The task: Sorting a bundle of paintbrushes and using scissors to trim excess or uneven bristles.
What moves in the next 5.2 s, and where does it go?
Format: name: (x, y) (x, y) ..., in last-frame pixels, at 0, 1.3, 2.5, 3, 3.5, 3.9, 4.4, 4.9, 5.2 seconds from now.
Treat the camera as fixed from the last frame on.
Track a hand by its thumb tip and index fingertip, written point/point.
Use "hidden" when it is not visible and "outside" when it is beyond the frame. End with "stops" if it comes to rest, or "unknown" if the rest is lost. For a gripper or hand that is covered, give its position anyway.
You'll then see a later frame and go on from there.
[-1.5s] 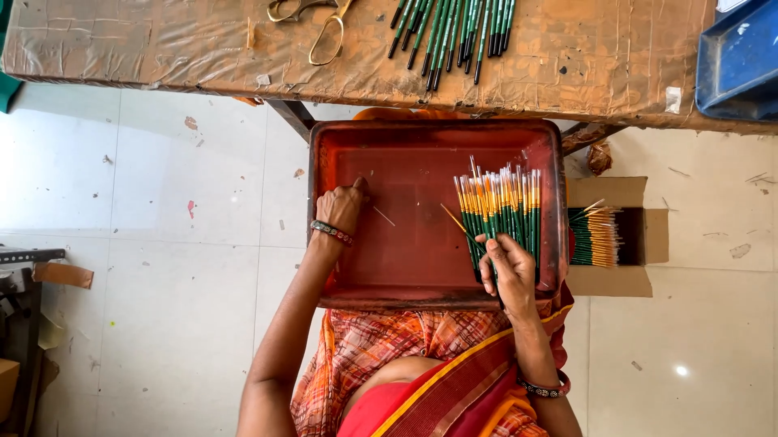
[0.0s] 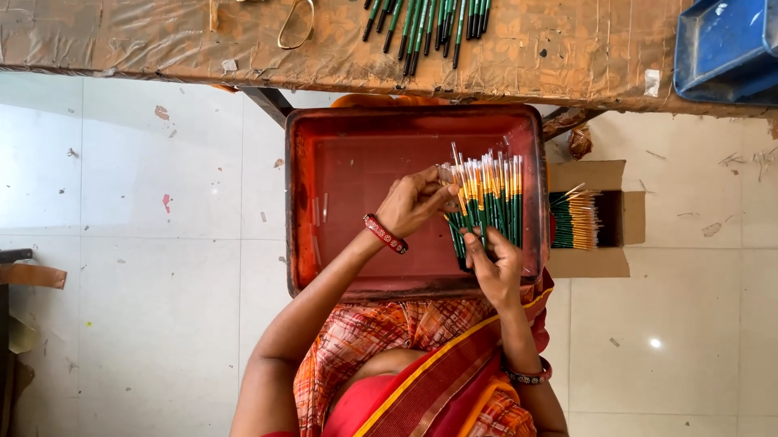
small bunch of green paintbrushes: hidden hidden outside outside outside outside (481, 245) (482, 248) (471, 248)
green paintbrush with orange tip: (469, 233) (480, 220) hidden hidden hidden hidden hidden hidden hidden
left hand: (453, 189)/(456, 186) (456, 209)/(449, 203) (411, 219)/(404, 210) (376, 194)/(378, 191) (401, 200)/(398, 197) (408, 200)/(411, 189) (436, 186)/(450, 177) (429, 178)/(445, 177) (439, 200)/(441, 204)
right hand: (469, 238)/(464, 237) (480, 230)/(480, 223) outside outside outside outside (466, 254)/(455, 259) (466, 256)/(452, 257) (453, 247)/(447, 248)

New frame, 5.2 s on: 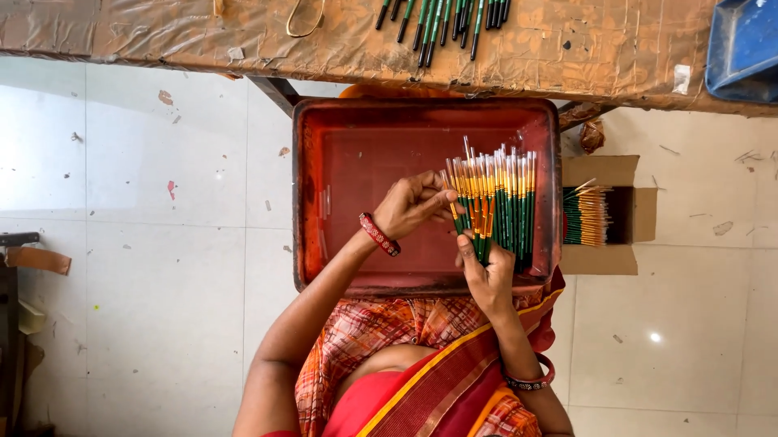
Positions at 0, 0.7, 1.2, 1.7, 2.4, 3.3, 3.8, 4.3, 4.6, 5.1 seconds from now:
small bunch of green paintbrushes: (480, 240) (446, 243) (459, 234) (487, 235) (491, 237) (498, 237) (513, 218) (511, 216) (494, 228) (496, 236)
left hand: (449, 190)/(451, 195) (318, 186)/(319, 192) (333, 184)/(326, 193) (406, 191)/(399, 176) (463, 187)/(465, 186) (450, 163)/(466, 162) (435, 194)/(416, 182) (326, 194)/(325, 199) (415, 199)/(402, 190) (447, 152)/(459, 149)
right hand: (461, 239)/(455, 240) (439, 253)/(427, 257) (454, 244)/(435, 256) (476, 237)/(460, 237) (472, 241)/(468, 238) (479, 244)/(474, 237) (500, 224)/(503, 219) (502, 220)/(507, 211) (491, 232)/(476, 221) (483, 247)/(470, 245)

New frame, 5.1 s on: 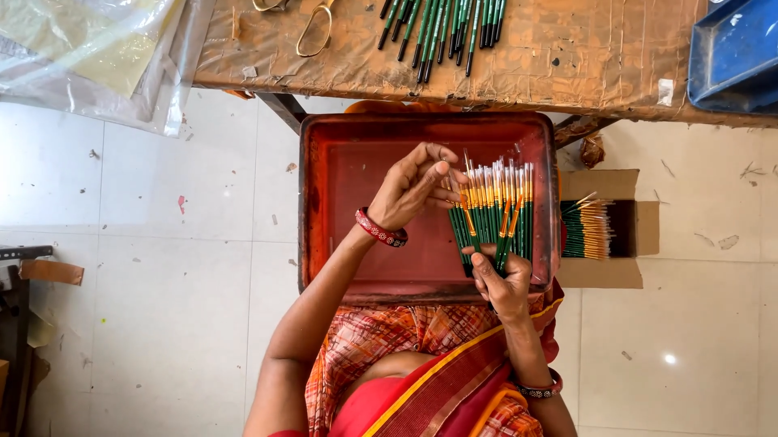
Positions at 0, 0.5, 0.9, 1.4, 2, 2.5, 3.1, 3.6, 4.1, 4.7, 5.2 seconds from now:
large bundle of capped green paintbrushes: (494, 212) (494, 212) (494, 212) (494, 212) (494, 212) (494, 212) (494, 212) (494, 212) (494, 212) (474, 223) (483, 213)
small bunch of green paintbrushes: (491, 245) (490, 246) (537, 224) (497, 238) (491, 247) (488, 252) (491, 243) (486, 232) hidden hidden hidden
left hand: (440, 165)/(452, 162) (459, 193)/(459, 190) (291, 178)/(270, 152) (336, 244)/(335, 246) (443, 178)/(457, 176) (464, 203)/(465, 204) (468, 179)/(480, 175) (483, 200)/(481, 202) (456, 191)/(448, 179) (465, 227)/(445, 223) (470, 237)/(451, 221)
right hand: (478, 256)/(467, 255) (479, 252)/(465, 250) (521, 225)/(525, 215) (499, 235)/(489, 220) (476, 258)/(467, 251) (475, 249)/(466, 240) (486, 249)/(479, 240) (483, 241)/(475, 233) (463, 234)/(517, 194) (461, 228)/(512, 188) (494, 230)/(517, 194)

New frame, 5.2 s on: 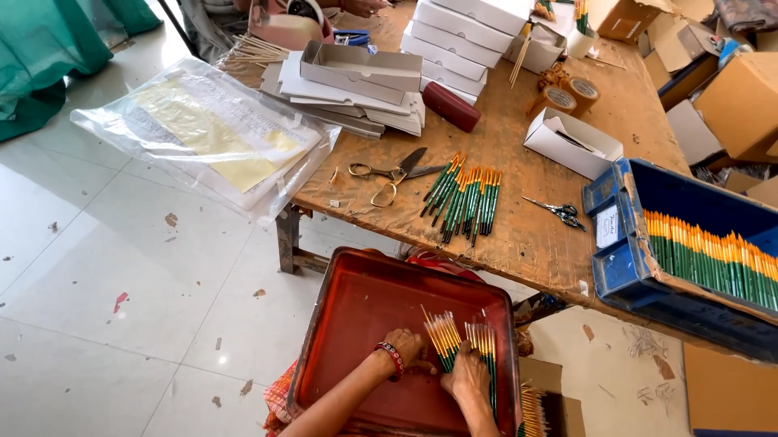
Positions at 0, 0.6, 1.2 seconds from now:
large bundle of capped green paintbrushes: (452, 348) (473, 350) (462, 334)
left hand: (433, 376)/(417, 359) (454, 361)/(438, 310) (478, 345)/(456, 295)
right hand: (452, 377)/(472, 348) (451, 370)/(462, 342) (421, 341)/(430, 322)

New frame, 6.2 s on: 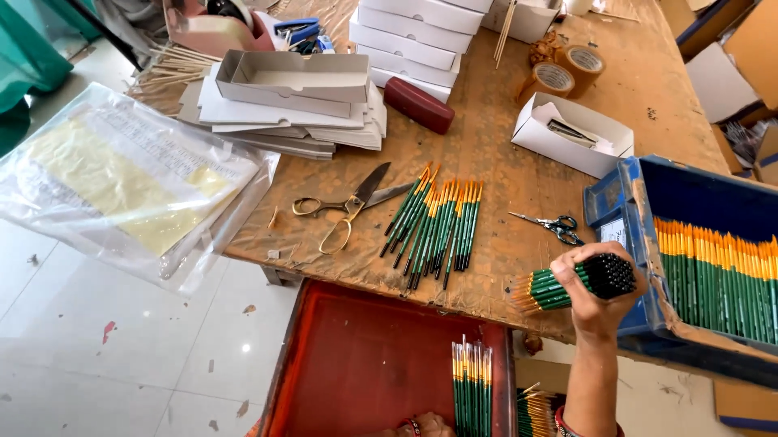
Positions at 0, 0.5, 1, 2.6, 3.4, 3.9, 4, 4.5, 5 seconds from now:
large bundle of capped green paintbrushes: (571, 283) (649, 315) (632, 306) (592, 271) (515, 341) (580, 252) (572, 253) (561, 260) (563, 273)
right hand: (559, 260)/(573, 263) (604, 267)/(621, 272) (609, 283)/(641, 282) (567, 256)/(592, 253) (473, 379)/(482, 380) (513, 287)/(546, 254) (509, 275)/(535, 250) (519, 276)/(525, 261) (512, 284)/(540, 255)

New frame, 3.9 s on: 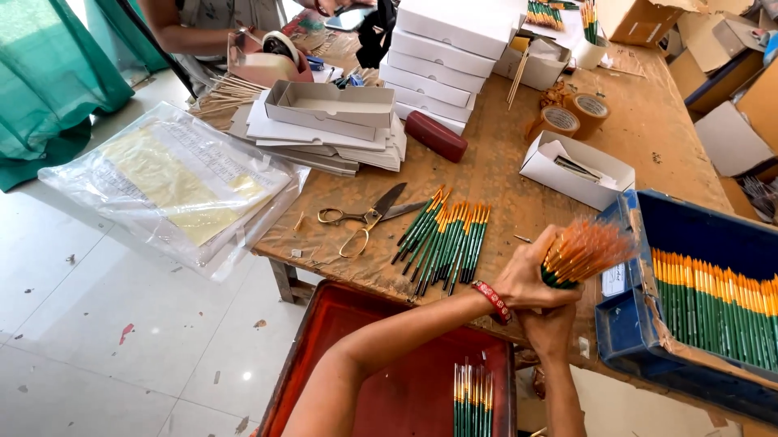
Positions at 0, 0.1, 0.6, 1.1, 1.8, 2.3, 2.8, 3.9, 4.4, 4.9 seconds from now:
large bundle of capped green paintbrushes: (571, 262) (565, 266) (556, 275) (558, 284) (561, 283) (555, 282) (555, 279) (561, 278) (555, 277) (554, 278)
left hand: (579, 287)/(568, 237) (572, 294)/(563, 237) (552, 303)/(545, 233) (548, 286)/(544, 258) (546, 287)/(546, 266) (550, 306)/(545, 276) (555, 298)/(550, 266) (554, 281)/(550, 266) (549, 285)/(548, 264) (549, 290)/(547, 269)
right hand: (513, 297)/(542, 270) (509, 290)/(533, 268) (519, 295)/(524, 282) (513, 297)/(538, 273) (513, 298)/(541, 273) (510, 304)/(524, 288) (509, 297)/(533, 271) (513, 296)/(537, 273) (511, 297)/(538, 271) (509, 296)/(531, 274)

